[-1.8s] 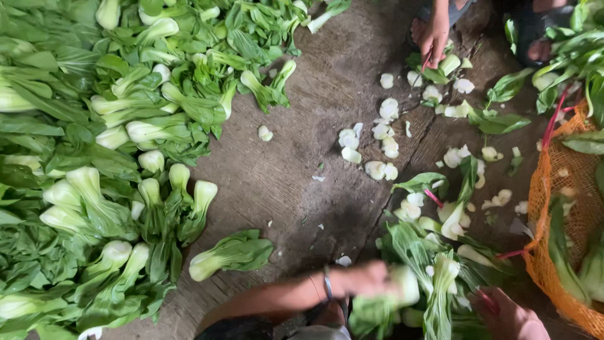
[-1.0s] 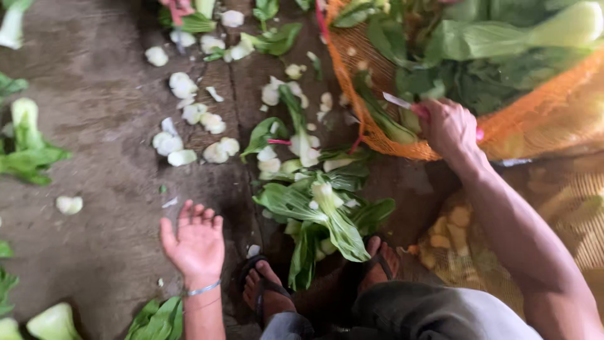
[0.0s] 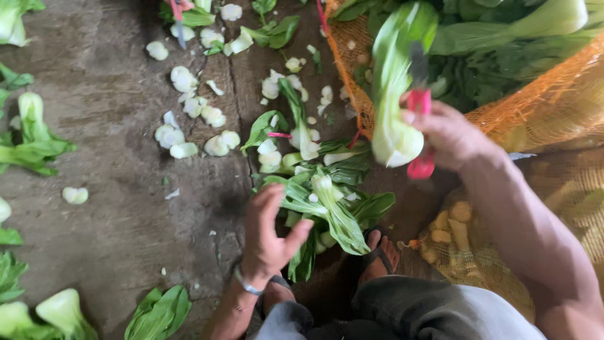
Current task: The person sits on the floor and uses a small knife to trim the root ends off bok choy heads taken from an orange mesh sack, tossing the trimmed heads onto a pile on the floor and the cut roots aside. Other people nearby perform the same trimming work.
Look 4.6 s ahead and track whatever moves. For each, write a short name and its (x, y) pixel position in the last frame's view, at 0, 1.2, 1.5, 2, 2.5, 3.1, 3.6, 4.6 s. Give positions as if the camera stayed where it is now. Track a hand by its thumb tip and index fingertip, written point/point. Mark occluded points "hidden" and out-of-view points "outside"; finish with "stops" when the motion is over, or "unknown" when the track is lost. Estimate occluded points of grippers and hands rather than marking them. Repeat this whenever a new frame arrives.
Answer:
small knife with pink handle: (419, 113) (308, 214) (308, 217) (309, 221) (316, 210) (331, 205) (340, 193) (340, 185)
bok choy head: (398, 94) (285, 204) (287, 207) (286, 214) (287, 225) (308, 218) (299, 237) (306, 241)
left hand: (304, 221)/(280, 194) (309, 220)/(296, 199) (311, 220)/(291, 198) (312, 228)/(286, 203) (312, 252)/(293, 214) (314, 231)/(318, 212) (278, 210)/(308, 210) (323, 249)/(323, 218)
right hand: (402, 119)/(389, 108) (311, 227)/(318, 207) (311, 231)/(318, 210) (312, 236)/(320, 213) (318, 219)/(325, 201) (320, 233)/(323, 196) (331, 206)/(325, 205) (327, 194)/(326, 188)

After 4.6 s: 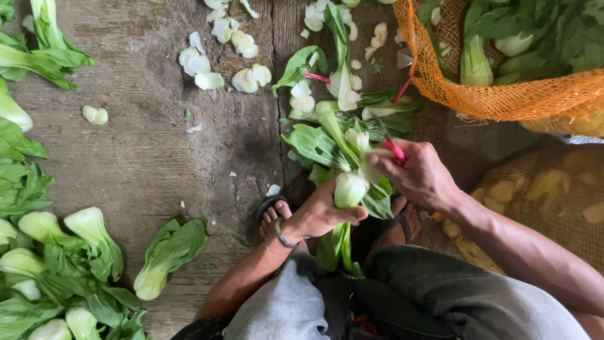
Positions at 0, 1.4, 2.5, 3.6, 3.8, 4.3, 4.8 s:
small knife with pink handle: (393, 149) (359, 195) (383, 156) (414, 114) (497, 80) (512, 82) (534, 86)
bok choy head: (346, 203) (333, 183) (340, 212) hidden hidden hidden hidden
bok choy head: (476, 57) (476, 57) (476, 57) (476, 57) (476, 57) (485, 47) (446, 41)
left hand: (364, 214)/(365, 182) (347, 212)/(344, 169) (350, 237)/(347, 192) (305, 178)/(301, 145) (297, 185)/(296, 157) (315, 186)/(313, 161) (336, 192)/(325, 153)
right hand: (376, 158)/(374, 151) (358, 207)/(366, 184) (382, 161)/(394, 160) (419, 124)/(434, 124) (492, 77)/(502, 87) (467, 71)/(509, 48) (479, 90)/(480, 68)

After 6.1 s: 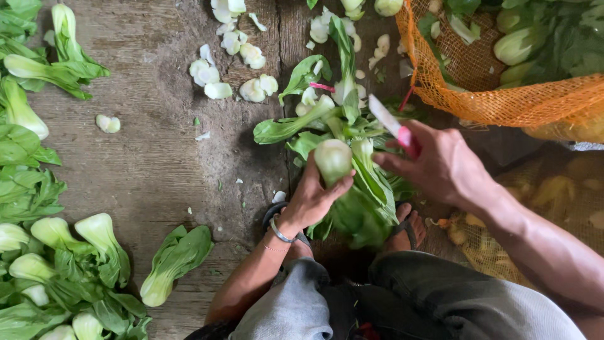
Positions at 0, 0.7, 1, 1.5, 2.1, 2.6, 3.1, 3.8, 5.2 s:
small knife with pink handle: (400, 132) (385, 153) (383, 146) (396, 148) (388, 173) (393, 171) (365, 185) (394, 149) (390, 158)
bok choy head: (342, 179) (367, 207) (363, 223) (327, 191) (348, 180) (325, 174) (336, 169) (356, 217) (349, 218)
left hand: (349, 181)/(335, 149) (352, 190)/(363, 167) (343, 185)/(366, 164) (325, 192)/(344, 163) (363, 213)/(345, 158) (308, 187)/(330, 170) (330, 192)/(345, 164) (348, 247)/(362, 196) (341, 246)/(359, 199)
right hand: (377, 161)/(400, 144) (373, 177)/(406, 173) (373, 171)/(397, 178) (381, 172)/(376, 162) (370, 198)/(364, 156) (384, 203)/(385, 188) (362, 198)/(373, 179) (392, 156)/(399, 154) (395, 164)/(399, 158)

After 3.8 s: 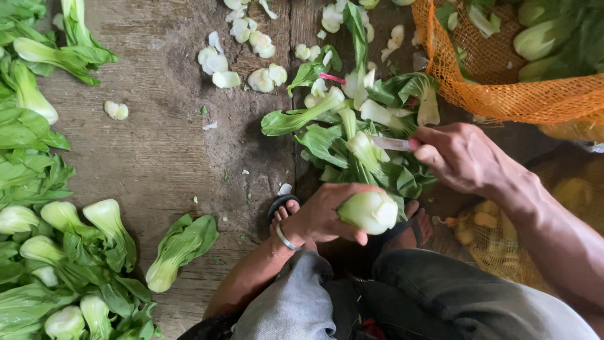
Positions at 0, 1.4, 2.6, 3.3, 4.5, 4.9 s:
small knife with pink handle: (410, 144) (404, 153) (493, 83) outside (437, 141) (413, 137)
bok choy head: hidden hidden outside outside (371, 198) (354, 192)
left hand: (359, 241)/(374, 191) (353, 239)/(371, 193) (255, 138)/(259, 132) (273, 137)/(274, 132) (363, 186)/(378, 141) (355, 196)/(368, 149)
right hand: (407, 152)/(413, 150) (410, 160)/(412, 154) (487, 81)/(490, 84) outside (406, 190)/(386, 136) (385, 178)/(392, 143)

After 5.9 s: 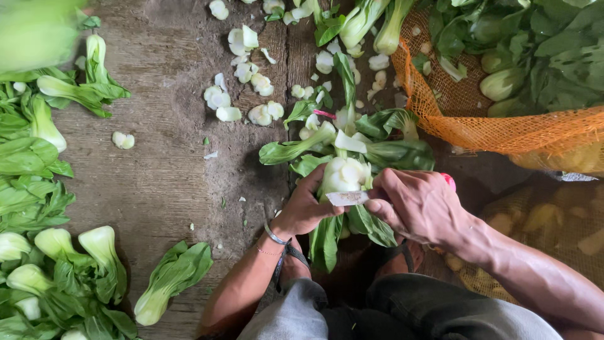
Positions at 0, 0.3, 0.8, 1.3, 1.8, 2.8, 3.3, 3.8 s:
small knife with pink handle: (372, 195) (370, 201) (381, 167) (381, 183) (398, 176) (361, 209) hidden hidden
bok choy head: (343, 187) (342, 191) (337, 212) (338, 218) (332, 219) (333, 205) (325, 203) outside
left hand: (343, 211)/(348, 168) (347, 222)/(348, 174) (336, 244)/(345, 190) (322, 198)/(352, 185) (327, 186)/(357, 198) (342, 232)/(350, 216) (341, 219)/(347, 194) (50, 153)/(45, 125)
right hand: (367, 204)/(383, 191) (365, 211)/(385, 199) (380, 181)/(394, 174) (362, 212)/(357, 160) (380, 200)/(372, 180) (357, 217)/(377, 198) (394, 169)/(404, 166) (408, 176)/(388, 152)

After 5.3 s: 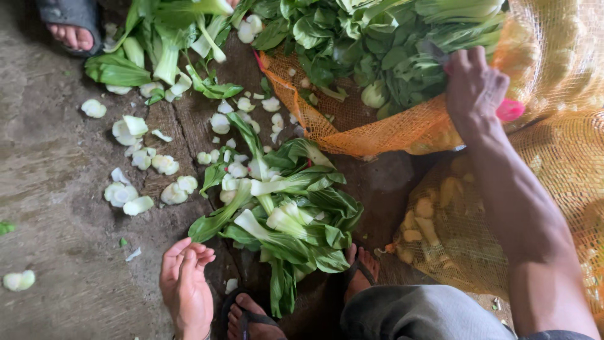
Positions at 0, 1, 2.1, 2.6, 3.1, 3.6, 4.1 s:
small knife with pink handle: (467, 76) (324, 217) (302, 235) (300, 220) (291, 228) (297, 217) (289, 273)
large bok choy head: (453, 42) (197, 259) (267, 266) (259, 295) (279, 300) (260, 264) (258, 265)
left hand: (189, 253)/(189, 240) (168, 278)/(169, 213) (280, 287)/(273, 240) (235, 292)/(277, 244) (261, 269)/(303, 256) (260, 292)/(263, 229) (283, 301)/(260, 237)
right hand: (452, 68)/(455, 64) (315, 228)/(295, 207) (286, 256)/(297, 237) (285, 231)/(280, 215) (283, 247)/(277, 224) (296, 230)/(299, 209) (291, 288)/(301, 260)

